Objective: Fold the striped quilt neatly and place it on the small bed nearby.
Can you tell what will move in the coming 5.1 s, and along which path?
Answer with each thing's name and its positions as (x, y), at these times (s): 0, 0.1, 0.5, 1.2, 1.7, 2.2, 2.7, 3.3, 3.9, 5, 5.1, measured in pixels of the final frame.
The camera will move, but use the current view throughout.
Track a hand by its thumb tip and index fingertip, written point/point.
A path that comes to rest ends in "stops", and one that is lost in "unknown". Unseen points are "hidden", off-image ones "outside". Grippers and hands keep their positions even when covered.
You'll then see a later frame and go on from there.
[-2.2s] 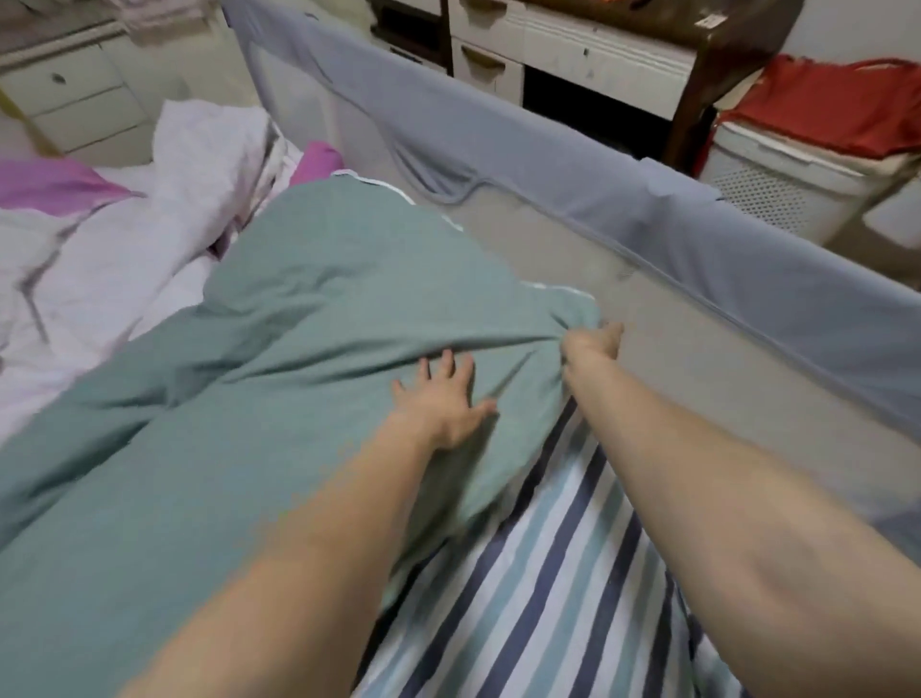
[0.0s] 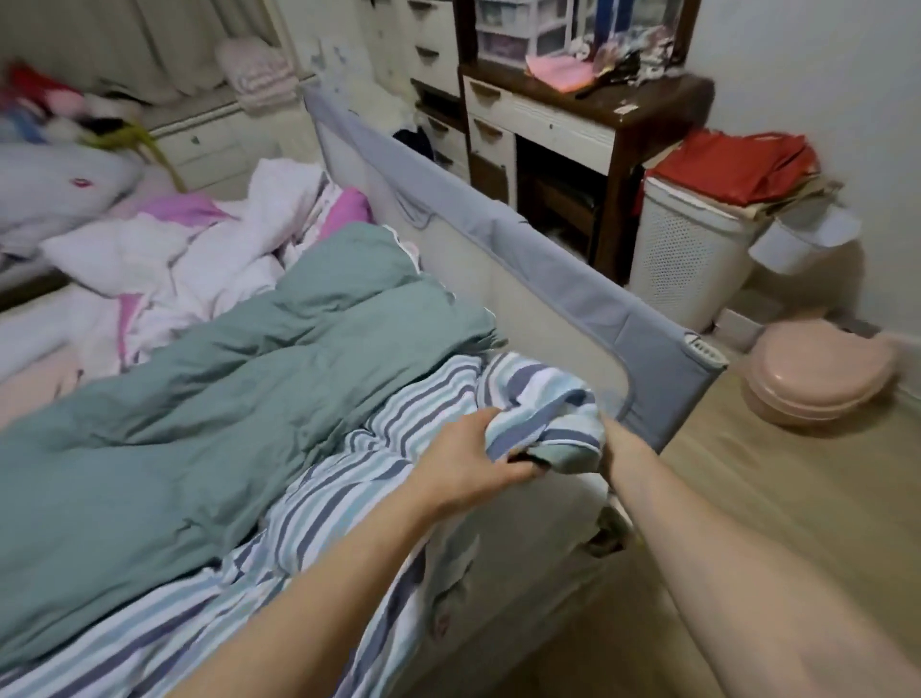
green and striped quilt: (245, 446) (261, 470) (350, 467) (280, 476) (280, 476) (280, 476) (263, 483) (281, 503) (260, 438) (253, 407) (257, 411)
left hand: (528, 460)/(523, 428) (532, 483)/(528, 439) (706, 542)/(699, 529) (500, 337)/(500, 340) (513, 224)/(498, 231) (428, 264)/(403, 273) (436, 262)/(392, 276) (336, 213)/(321, 219) (367, 166)/(366, 171) (409, 176)/(365, 190) (396, 180)/(359, 191)

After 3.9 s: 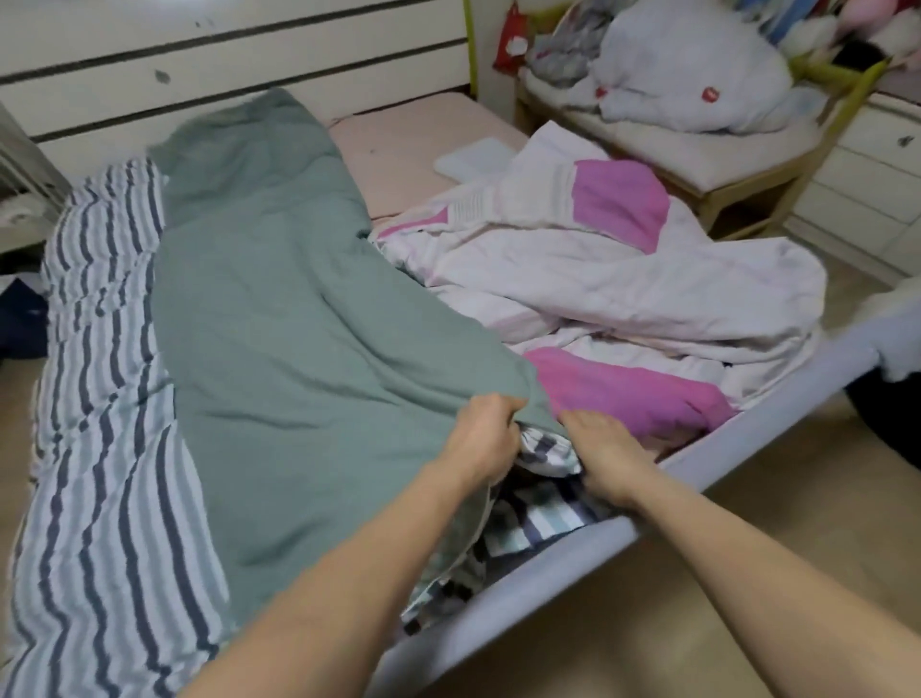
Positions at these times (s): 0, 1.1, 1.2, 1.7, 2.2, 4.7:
green and striped quilt: (259, 374) (291, 359) (283, 365) (244, 345) (212, 367) (242, 434)
left hand: (502, 430)/(517, 429) (590, 523)/(517, 433) (570, 492)/(489, 421) (320, 476)/(318, 456) (305, 527)/(302, 501) outside
right hand: (581, 471)/(559, 425) (617, 410)/(584, 394) (582, 394)/(553, 388) (491, 385)/(498, 371) (498, 378)/(502, 393) outside

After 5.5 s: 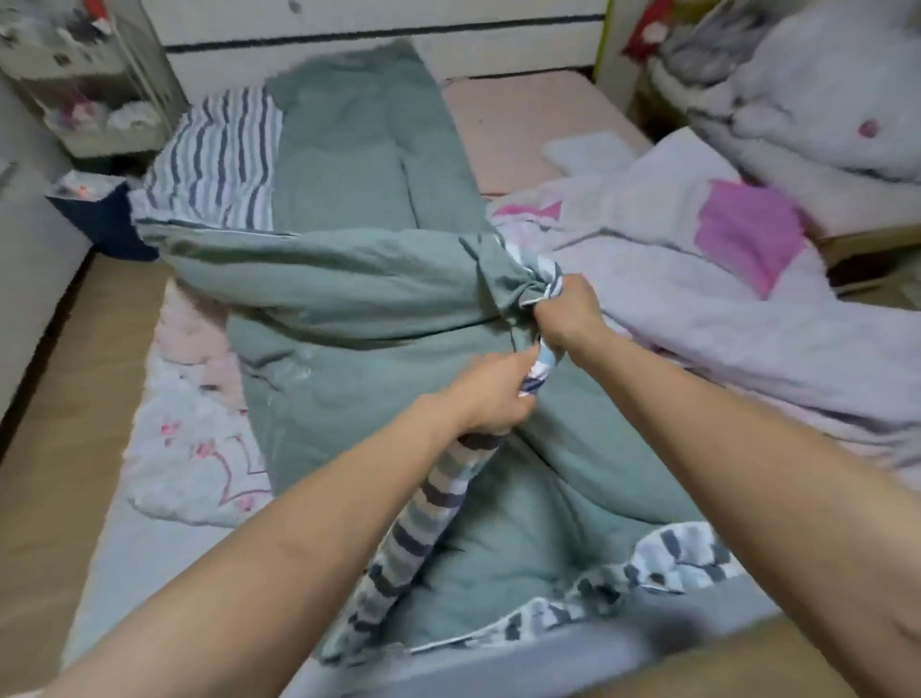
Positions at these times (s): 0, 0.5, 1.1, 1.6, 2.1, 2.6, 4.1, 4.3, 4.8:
green and striped quilt: (374, 302) (455, 293) (481, 317) (486, 343) (465, 365) (355, 343) (280, 404) (310, 400) (495, 238)
left hand: (532, 391)/(533, 372) (573, 432)/(557, 422) (591, 360)/(576, 362) (605, 429)/(586, 420) (443, 592)/(390, 622) (295, 502)/(283, 493) (372, 575)/(355, 487) (407, 576)/(396, 476) (270, 547)/(262, 522)
right hand: (540, 309)/(532, 302) (632, 432)/(641, 414) (622, 390)/(617, 393) (663, 479)/(698, 458) (573, 507)/(605, 500) (491, 524)/(507, 506) (392, 494)/(405, 481) (476, 483)/(479, 469) (359, 522)/(376, 511)

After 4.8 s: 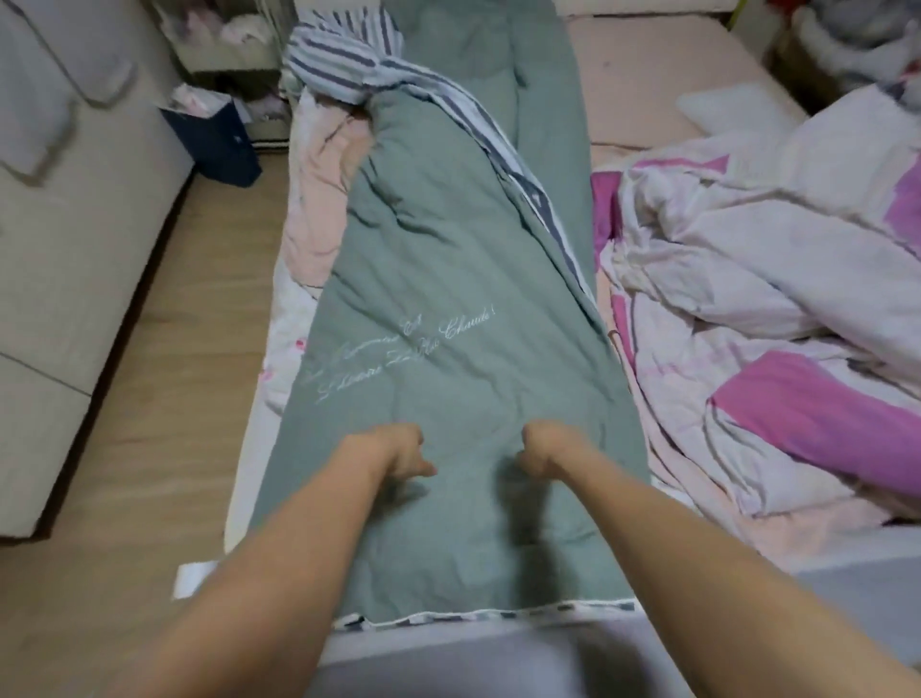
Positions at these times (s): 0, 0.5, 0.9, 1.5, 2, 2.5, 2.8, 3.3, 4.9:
green and striped quilt: (453, 273) (453, 273) (453, 273) (453, 273) (453, 273) (453, 273) outside outside outside
left hand: (436, 468)/(415, 444) outside outside outside outside outside outside outside outside
right hand: (522, 454)/(531, 446) outside/(20, 384) outside (17, 79)/(32, 96) outside outside (267, 0)/outside (320, 9)/(323, 15) outside

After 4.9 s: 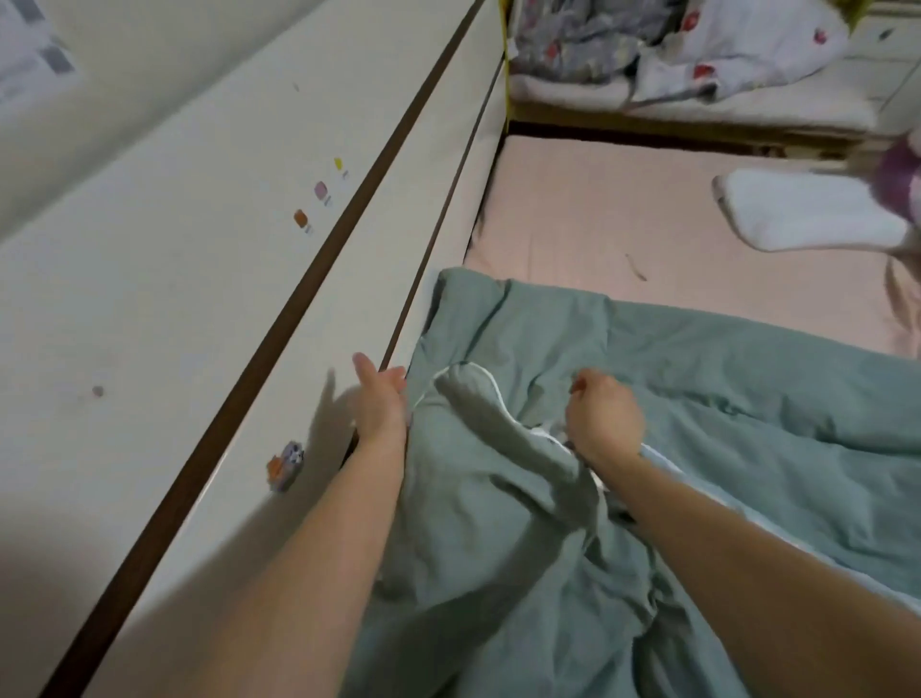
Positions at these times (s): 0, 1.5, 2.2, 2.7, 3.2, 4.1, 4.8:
green and striped quilt: (633, 446) (593, 397) (598, 354) (587, 347) (598, 358) (604, 395) (613, 436)
left hand: (364, 351)/(407, 360) (503, 350)/(493, 344) (519, 264)/(465, 258) (510, 267)/(490, 262) (479, 334)/(436, 342) (439, 394)/(427, 392) (394, 502)/(385, 504)
right hand: (587, 396)/(576, 394) (560, 374)/(564, 372) (563, 264)/(569, 276) (583, 182)/(576, 176) (524, 304)/(538, 282) (468, 401)/(474, 366) (457, 612)/(477, 519)

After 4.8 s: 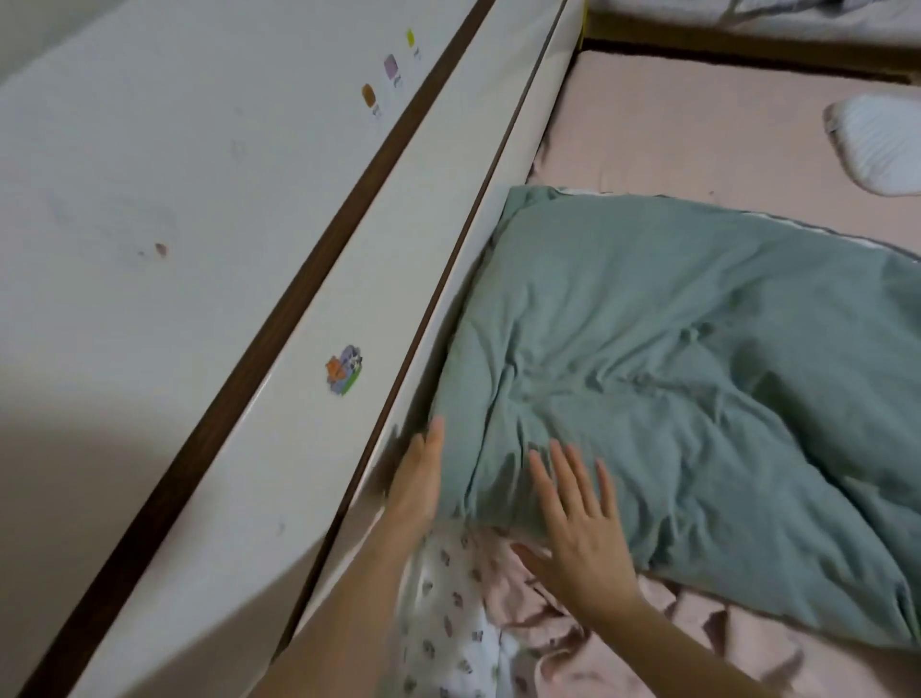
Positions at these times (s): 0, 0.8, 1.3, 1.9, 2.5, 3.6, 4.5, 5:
green and striped quilt: (691, 389) (849, 548) outside (650, 652) (592, 597) outside outside outside
left hand: (447, 433)/(435, 434) (439, 550)/(396, 535) outside (487, 619)/(498, 611) (476, 557)/(393, 504) outside outside outside
right hand: (505, 548)/(532, 459) (613, 659)/(616, 625) outside (511, 523)/(510, 424) (481, 494)/(504, 405) (659, 646)/(669, 575) outside/(412, 661) outside

